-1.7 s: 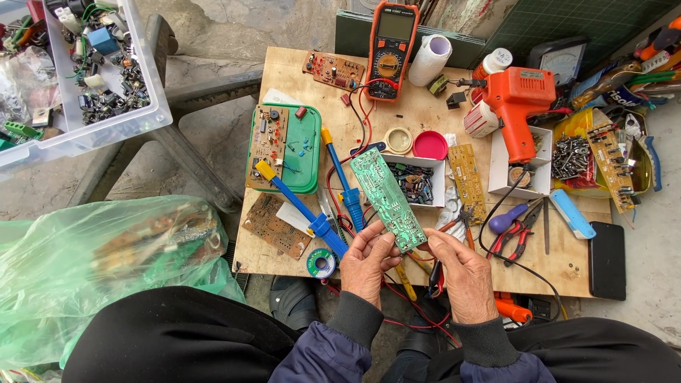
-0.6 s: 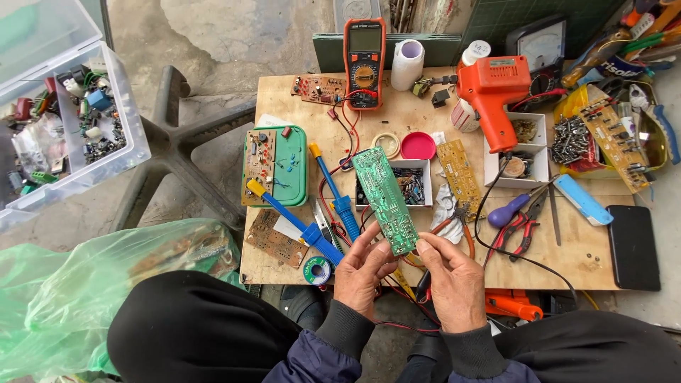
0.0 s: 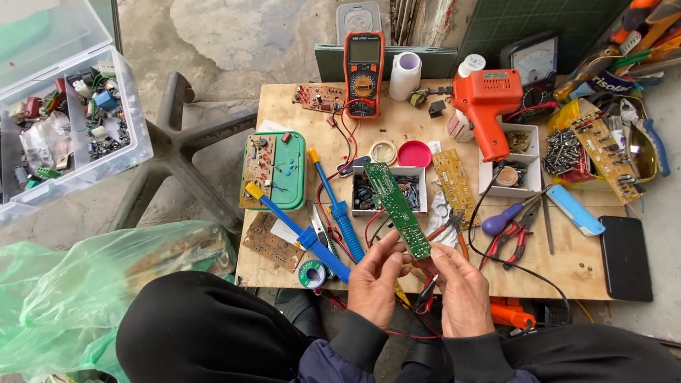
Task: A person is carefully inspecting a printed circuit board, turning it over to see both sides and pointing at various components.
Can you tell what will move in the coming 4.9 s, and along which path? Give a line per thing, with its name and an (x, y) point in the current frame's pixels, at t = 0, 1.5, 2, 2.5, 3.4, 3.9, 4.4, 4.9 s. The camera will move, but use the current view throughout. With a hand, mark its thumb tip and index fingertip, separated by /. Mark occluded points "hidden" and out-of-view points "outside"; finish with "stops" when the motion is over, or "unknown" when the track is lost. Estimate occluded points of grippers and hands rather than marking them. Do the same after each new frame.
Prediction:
long green and brown circuit board: (399, 211) (383, 208) (380, 210) stops
left hand: (399, 256)/(395, 233) (382, 253)/(385, 249) (382, 254)/(384, 250) (380, 250)/(383, 251) stops
right hand: (436, 252)/(428, 242) (416, 256)/(415, 244) (412, 256)/(410, 245) (413, 256)/(412, 245) (408, 257)/(408, 247) stops

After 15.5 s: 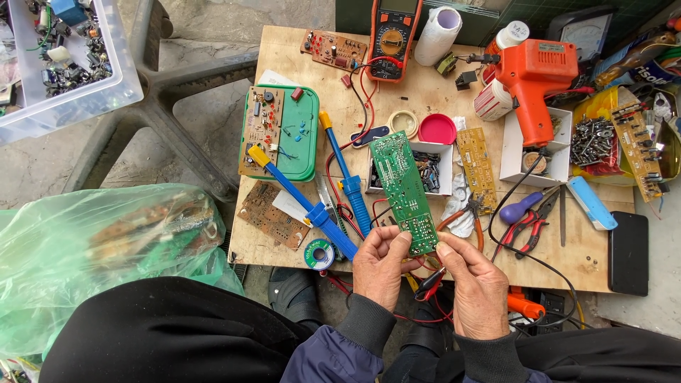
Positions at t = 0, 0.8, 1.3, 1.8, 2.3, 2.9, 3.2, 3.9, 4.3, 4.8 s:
long green and brown circuit board: (404, 194) (405, 196) (405, 197) (405, 199) (404, 198) (405, 197) (405, 197) (403, 194) (406, 185) (384, 190)
left hand: (406, 236)/(406, 236) (405, 237)/(398, 227) (405, 237)/(403, 232) (404, 237)/(403, 232) (405, 237)/(403, 233) (405, 237)/(403, 233) (405, 237)/(404, 233) (410, 237)/(406, 235) (411, 239)/(412, 228) (407, 248)/(431, 242)
right hand: (441, 247)/(438, 233) (441, 247)/(437, 234) (441, 248)/(438, 234) (441, 247)/(437, 235) (441, 247)/(438, 234) (441, 247)/(438, 234) (441, 247)/(438, 234) (439, 248)/(436, 235) (421, 255)/(426, 239) (403, 269)/(405, 253)

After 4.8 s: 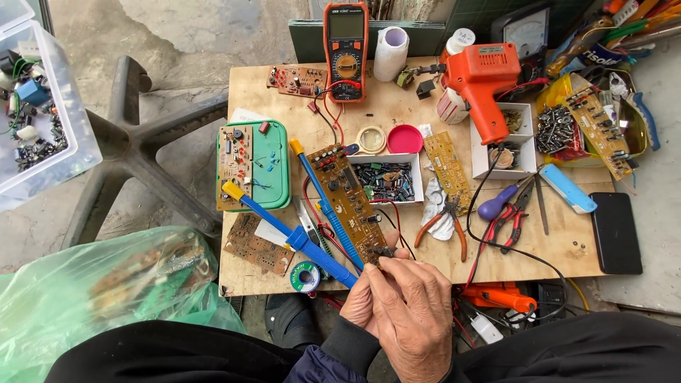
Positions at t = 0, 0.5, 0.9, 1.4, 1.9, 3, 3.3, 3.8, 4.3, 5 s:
long green and brown circuit board: (350, 206) (346, 210) (350, 210) (354, 210) (379, 202) (378, 206) (377, 203) (378, 201) (379, 201) (365, 204)
left hand: (386, 258)/(409, 249) (380, 256)/(399, 237) (378, 255)/(399, 233) (378, 253)/(400, 232) (389, 247)/(388, 240) (387, 248)/(387, 239) (385, 248)/(384, 237) (388, 248)/(389, 240) (384, 248)/(384, 236) (382, 252)/(390, 233)
right hand: (370, 281)/(368, 265) (369, 283)/(367, 270) (377, 285)/(372, 273) (376, 283)/(378, 269) (422, 258)/(422, 247) (423, 253)/(421, 246) (426, 253)/(419, 245) (424, 253)/(421, 246) (418, 257)/(419, 246) (391, 271)/(387, 262)

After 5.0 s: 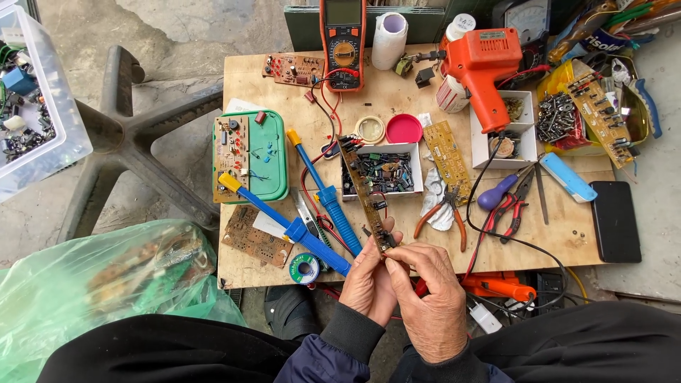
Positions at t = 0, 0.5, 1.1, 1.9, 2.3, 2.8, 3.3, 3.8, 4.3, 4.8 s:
long green and brown circuit board: (365, 194) (373, 191) (373, 193) (377, 194) (377, 195) (381, 194) (377, 187) (367, 190) (380, 184) (405, 183)
left hand: (382, 243)/(390, 223) (382, 241)/(385, 226) (379, 238)/(381, 229) (385, 240)/(385, 234) (384, 240)/(385, 234) (393, 241)/(389, 227) (390, 246)/(392, 223) (390, 252)/(407, 221) (393, 245)/(384, 220) (397, 247)/(391, 217)
right hand: (391, 261)/(388, 252) (404, 258)/(402, 247) (415, 248)/(412, 237) (421, 243)/(418, 241) (418, 243)/(417, 234) (414, 245)/(416, 232) (402, 255)/(402, 240) (397, 260)/(402, 251) (408, 253)/(411, 238) (421, 248)/(413, 231)

